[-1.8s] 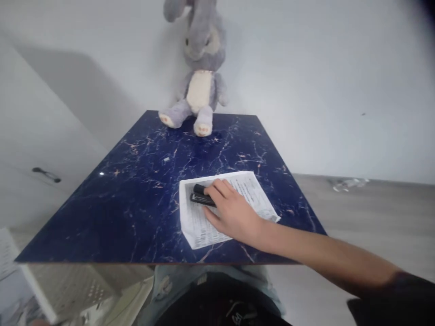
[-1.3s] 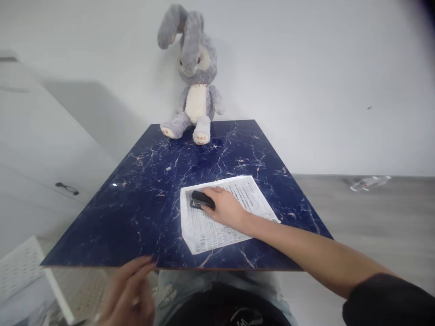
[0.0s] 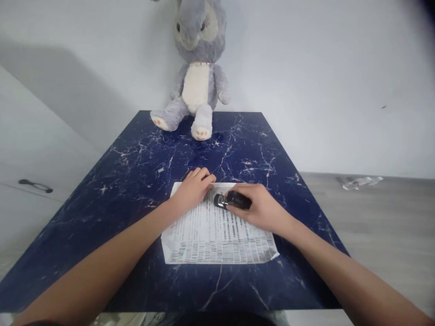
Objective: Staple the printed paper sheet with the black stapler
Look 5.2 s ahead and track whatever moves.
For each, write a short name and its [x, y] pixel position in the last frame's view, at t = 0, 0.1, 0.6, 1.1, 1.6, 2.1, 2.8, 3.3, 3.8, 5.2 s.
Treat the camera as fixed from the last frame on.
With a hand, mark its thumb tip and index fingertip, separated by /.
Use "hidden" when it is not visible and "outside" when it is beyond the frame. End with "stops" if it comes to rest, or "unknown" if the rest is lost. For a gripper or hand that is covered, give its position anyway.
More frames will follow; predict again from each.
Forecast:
black stapler with orange button: [232, 200] [226, 203] [225, 205] [226, 206] [224, 204] [221, 201] [224, 204] [220, 202] [220, 174] [219, 209]
left hand: [211, 184]/[213, 185] [211, 183]/[212, 187] [208, 181]/[211, 186] [210, 183]/[213, 185] [210, 183]/[212, 184] [206, 184]/[210, 186] [202, 176]/[207, 179] [201, 173]/[205, 173] [198, 162]/[211, 172] [213, 188]/[212, 173]
right hand: [230, 203]/[232, 202] [223, 208]/[223, 204] [222, 215]/[214, 197] [248, 211]/[234, 200] [235, 214]/[225, 204] [242, 207]/[226, 201] [242, 208]/[224, 201] [226, 219]/[215, 203] [236, 180]/[218, 176] [223, 219]/[219, 203]

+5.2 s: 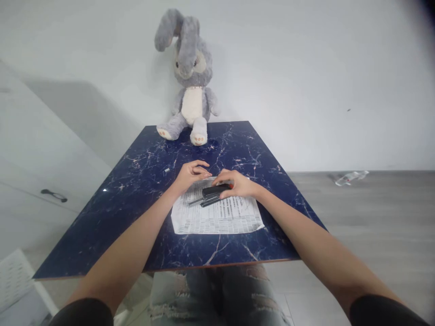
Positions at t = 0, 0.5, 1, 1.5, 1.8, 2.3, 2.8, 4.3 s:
black stapler with orange button: [215, 194] [217, 195] [217, 195] [217, 195] [217, 195] [218, 189] [223, 177] [223, 177]
long strip of silver staples: [198, 170] [202, 173] hidden hidden hidden hidden [197, 178] [198, 180]
short strip of silver staples: hidden [221, 178] [218, 169] [239, 162] hidden hidden hidden hidden
left hand: [210, 176]/[208, 167] [213, 180]/[212, 170] [204, 167]/[203, 161] [168, 173]/[170, 169] [174, 167]/[178, 164] [198, 165]/[198, 166] [208, 181]/[208, 178] [207, 183]/[209, 182]
right hand: [218, 196]/[215, 188] [211, 182]/[206, 175] [220, 171]/[218, 167] [242, 160]/[243, 159] [236, 160]/[236, 156] [222, 193]/[222, 186] [227, 181]/[228, 175] [227, 181]/[227, 174]

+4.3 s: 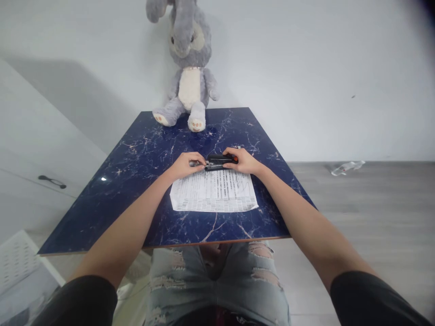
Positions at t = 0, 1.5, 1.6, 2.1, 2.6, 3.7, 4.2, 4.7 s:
black stapler with orange button: [220, 162] [221, 161] [220, 162] [216, 165] [216, 164] [242, 152] [240, 155] [236, 157]
printed paper sheet: [213, 189] [213, 189] [213, 189] [213, 189] [213, 189] [199, 175] stops
long strip of silver staples: [195, 164] [188, 164] [188, 164] [195, 160] [199, 163] [189, 156] hidden hidden
left hand: [205, 167]/[207, 167] [197, 169]/[202, 166] [198, 169]/[203, 165] [207, 172]/[204, 160] [207, 171]/[207, 160] [190, 156]/[193, 154] [192, 154]/[193, 153] [190, 153]/[191, 155]
right hand: [224, 166]/[224, 159] [224, 165]/[224, 160] [224, 165]/[224, 159] [219, 168]/[216, 161] [218, 167]/[217, 160] [242, 155]/[240, 148] [240, 159]/[237, 153] [231, 161]/[230, 156]

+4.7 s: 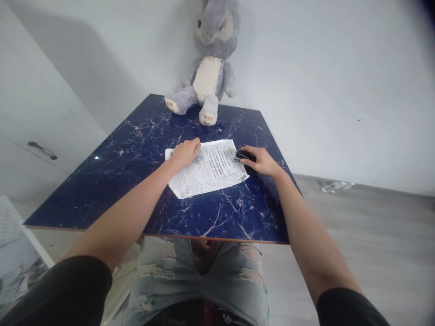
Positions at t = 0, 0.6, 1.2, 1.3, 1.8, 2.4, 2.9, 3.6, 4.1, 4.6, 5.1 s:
black stapler with orange button: [246, 158] [248, 156] [245, 162] [244, 161] [243, 162] [247, 160] [245, 160] [240, 157] [230, 167] [236, 171] [230, 170]
printed paper sheet: [207, 168] [208, 174] [208, 180] [208, 180] [209, 185] stops
long strip of silver staples: hidden hidden [202, 154] [202, 154] [204, 155] [207, 157] [209, 161] [213, 166] [206, 159] [210, 161] [209, 162]
left hand: [199, 145]/[198, 148] [203, 150]/[203, 155] [207, 154]/[208, 157] [207, 154]/[207, 156] [205, 157]/[205, 159] [208, 158]/[207, 160] [208, 156]/[208, 156] [219, 174]/[223, 167] [211, 164]/[216, 163] [215, 166]/[221, 165] [214, 167]/[220, 165]
right hand: [240, 160]/[239, 155] [245, 157]/[239, 151] [242, 164]/[234, 160] [242, 163]/[234, 159] [251, 139]/[240, 145] [227, 157]/[229, 159] [240, 166]/[243, 162] [234, 156]/[243, 157] [227, 172]/[233, 168] [236, 177]/[238, 174] [229, 173]/[233, 171]

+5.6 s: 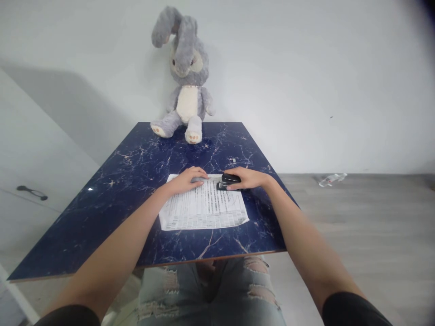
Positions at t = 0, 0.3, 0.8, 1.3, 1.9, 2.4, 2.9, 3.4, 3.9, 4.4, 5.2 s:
black stapler with orange button: [230, 182] [234, 182] [234, 182] [234, 182] [205, 172] [166, 162] [178, 167] [172, 166] [162, 169] [191, 186] [190, 189]
left hand: [204, 183]/[210, 181] [203, 182]/[210, 181] [203, 182]/[210, 181] [204, 182]/[210, 181] [197, 163]/[202, 160] [164, 151]/[168, 150] [173, 152]/[175, 155] [167, 149]/[171, 151] [163, 152]/[166, 158] [195, 171]/[197, 171] [194, 182]/[196, 179]
right hand: [228, 186]/[229, 183] [237, 163]/[235, 161] [235, 165]/[229, 164] [231, 165]/[226, 166] [199, 166]/[202, 165] [206, 177]/[220, 165] [196, 171]/[203, 161] [194, 172]/[200, 163] [187, 161]/[182, 154] [213, 167]/[205, 167] [210, 175]/[208, 169]

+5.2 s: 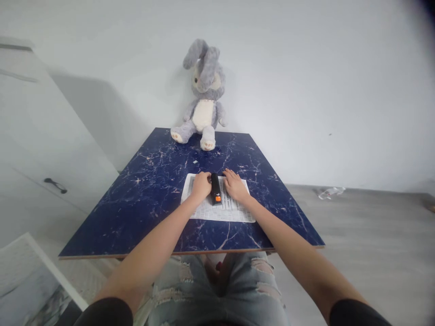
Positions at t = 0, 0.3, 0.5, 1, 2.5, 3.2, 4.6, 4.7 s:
black stapler with orange button: [215, 188] [208, 185] [208, 185] [208, 185] [208, 185] [215, 185] [221, 176] [223, 174]
left hand: [212, 184]/[215, 182] [195, 174]/[196, 170] [168, 169]/[170, 165] [82, 162]/[87, 176] [196, 169]/[199, 164] [206, 169]/[208, 170] [188, 152]/[201, 159] [193, 154]/[203, 161]
right hand: [225, 179]/[222, 173] [215, 180]/[214, 170] [207, 178]/[207, 166] [177, 173]/[176, 163] [214, 178]/[213, 175] [217, 191]/[212, 185] [220, 183]/[212, 173] [224, 179]/[214, 170]

